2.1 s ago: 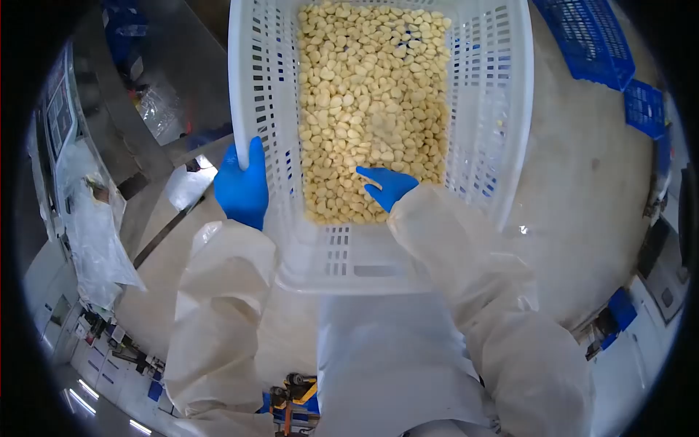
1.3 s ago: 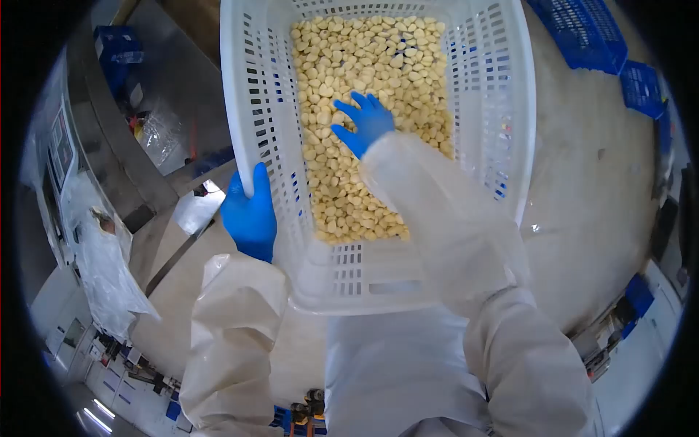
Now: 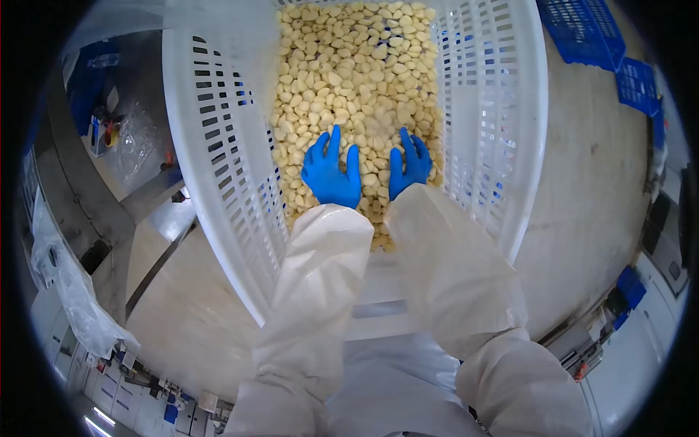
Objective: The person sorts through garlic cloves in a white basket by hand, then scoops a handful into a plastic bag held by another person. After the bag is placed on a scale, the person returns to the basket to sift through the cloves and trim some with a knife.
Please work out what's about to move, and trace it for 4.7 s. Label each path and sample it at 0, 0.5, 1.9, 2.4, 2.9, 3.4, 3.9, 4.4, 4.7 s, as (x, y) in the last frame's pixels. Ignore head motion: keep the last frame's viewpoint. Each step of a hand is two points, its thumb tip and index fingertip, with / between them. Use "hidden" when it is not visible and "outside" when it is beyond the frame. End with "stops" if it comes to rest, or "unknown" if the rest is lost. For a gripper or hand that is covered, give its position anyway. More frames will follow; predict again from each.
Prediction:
handful of peeled garlic cloves: (372, 166) (378, 165) (362, 218) outside (342, 371) (343, 175) hidden hidden hidden
left hand: (353, 151)/(337, 129) (361, 150)/(345, 126) (325, 176)/(344, 163) (236, 428)/(330, 351) (152, 352)/(222, 267) (162, 225)/(228, 193) (170, 103)/(283, 109) (300, 164)/(311, 155) (344, 116)/(332, 109)
right hand: (392, 154)/(404, 132) (396, 148)/(404, 128) (384, 181)/(377, 158) outside/(496, 403) (486, 343)/(467, 182) outside/(224, 238) unknown

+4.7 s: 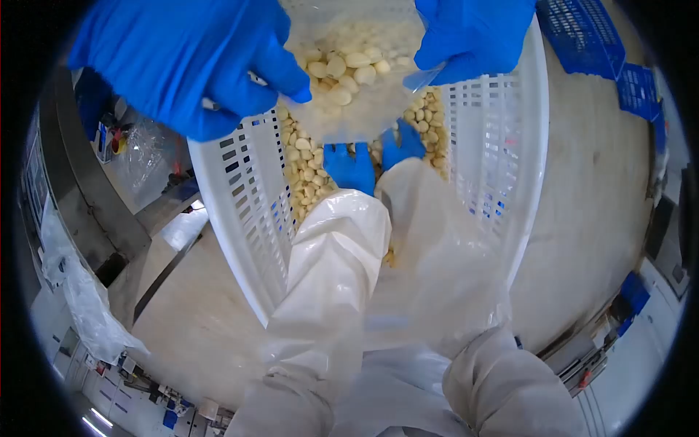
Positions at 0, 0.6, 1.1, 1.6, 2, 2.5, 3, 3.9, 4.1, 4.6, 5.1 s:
handful of peeled garlic cloves: hidden (402, 273) (405, 317) (428, 368) (427, 357) (414, 292) outside outside outside (336, 343) hidden
left hand: (355, 136)/(343, 128) (350, 246)/(362, 186) (333, 285)/(316, 188) (400, 359)/(410, 292) (455, 390)/(438, 363) outside outside (266, 434)/outside (269, 414)/(291, 407) (312, 330)/(337, 308) (252, 301)/(233, 277)
right hand: (383, 128)/(394, 117) (411, 252)/(424, 206) (422, 249)/(434, 161) (450, 315)/(443, 265) (441, 315)/(425, 295) (408, 203)/(403, 203) outside outside outside (386, 362)/(385, 325) (405, 252)/(401, 244)

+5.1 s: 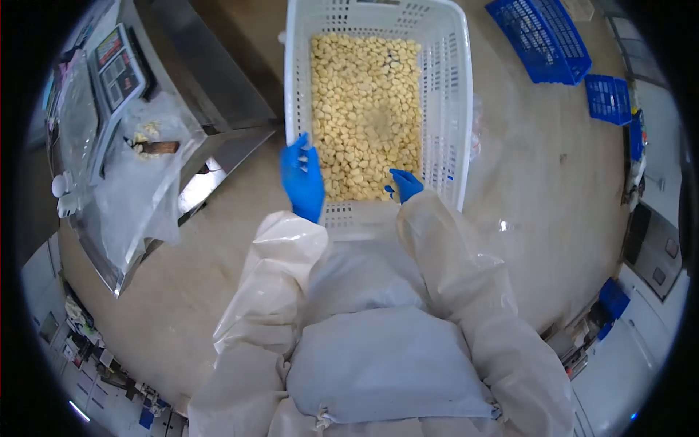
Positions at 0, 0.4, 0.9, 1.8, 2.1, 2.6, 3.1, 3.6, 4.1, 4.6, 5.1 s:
left hand: (314, 151)/(306, 138) (300, 125)/(294, 124) (299, 126)/(291, 123) (299, 126)/(293, 124) (299, 125)/(294, 123) (299, 125)/(290, 123) (297, 127)/(288, 124) (297, 130)/(290, 125) (299, 127)/(294, 126) stops
right hand: (392, 171)/(389, 170) (386, 157)/(388, 150) (378, 141)/(380, 140) (368, 164)/(370, 158) (374, 157)/(369, 155) (439, 138)/(436, 127) (488, 132)/(501, 121) (358, 71)/(365, 61) (336, 126)/(337, 113) (316, 96)/(315, 81) (353, 124)/(351, 110)

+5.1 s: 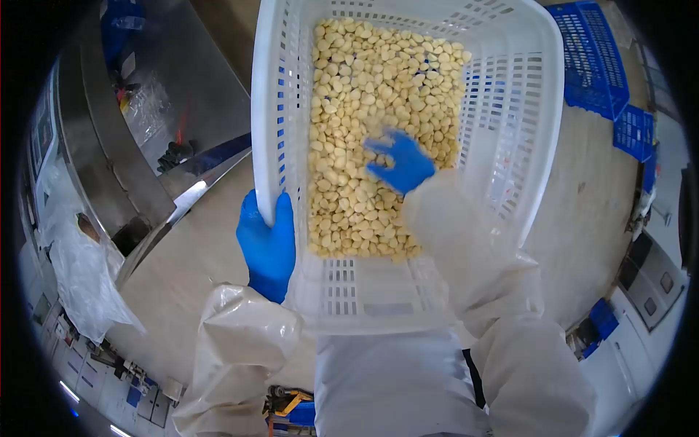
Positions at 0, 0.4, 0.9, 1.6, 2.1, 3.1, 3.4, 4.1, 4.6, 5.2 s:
right hand: (368, 169)/(367, 142) (370, 134)/(379, 109) (402, 138)/(419, 110) (407, 63)/(420, 53) (339, 59)/(354, 38) (349, 199)/(346, 179) (375, 199)/(376, 169) (373, 224)/(372, 201) (365, 174)/(363, 160) (373, 176)/(375, 162)

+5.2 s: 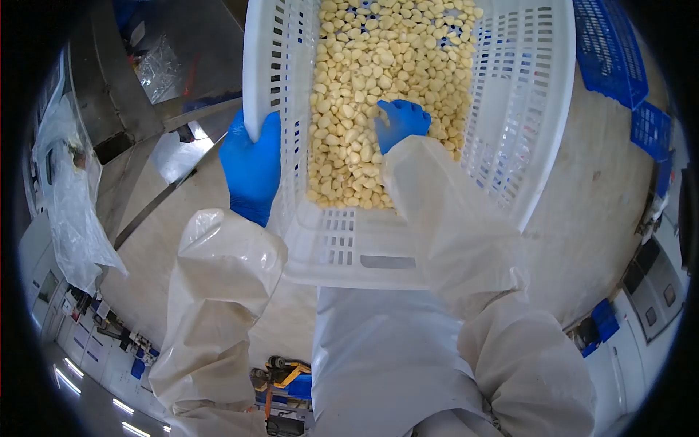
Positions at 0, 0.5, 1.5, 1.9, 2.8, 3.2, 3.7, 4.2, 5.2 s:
single peeled garlic clove: hidden hidden hidden hidden hidden (418, 144) (327, 183) (56, 209) hidden
left hand: (273, 118)/(268, 107) (273, 117)/(269, 105) (272, 116)/(267, 108) (273, 117)/(269, 108) (271, 116)/(266, 105) (275, 117)/(267, 103) (322, 210)/(313, 171) (59, 209)/(53, 205) (374, 138)/(352, 122)
right hand: (378, 118)/(381, 105) (382, 109)/(391, 113) (511, 184)/(539, 160) (443, 165)/(451, 174) (405, 145)/(419, 132) (405, 149)/(427, 126) (335, 212)/(380, 153) (428, 149)/(450, 127) (424, 132)/(438, 120)

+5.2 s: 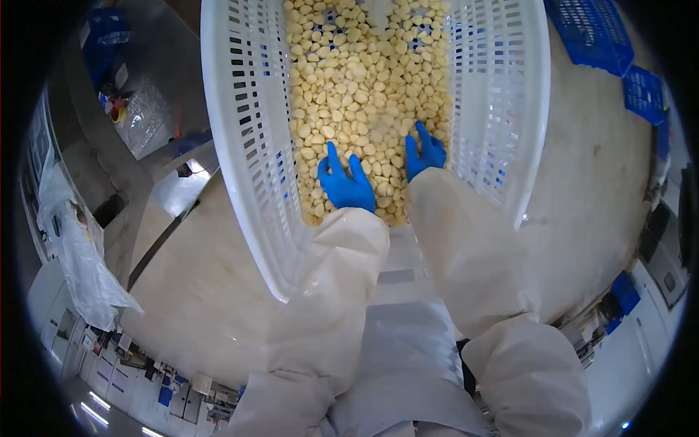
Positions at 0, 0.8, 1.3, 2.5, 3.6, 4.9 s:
handful of peeled garlic cloves: (384, 166) (367, 174) (369, 176) (516, 377) (460, 212) (373, 31)
left hand: (355, 157)/(331, 145) (348, 152)/(345, 147) (345, 150)/(354, 140) outside/(536, 243) (126, 236)/(391, 108) (345, 119)/(325, 102)
right hand: (407, 141)/(420, 126) (372, 154)/(375, 143) (387, 149)/(379, 142) unknown

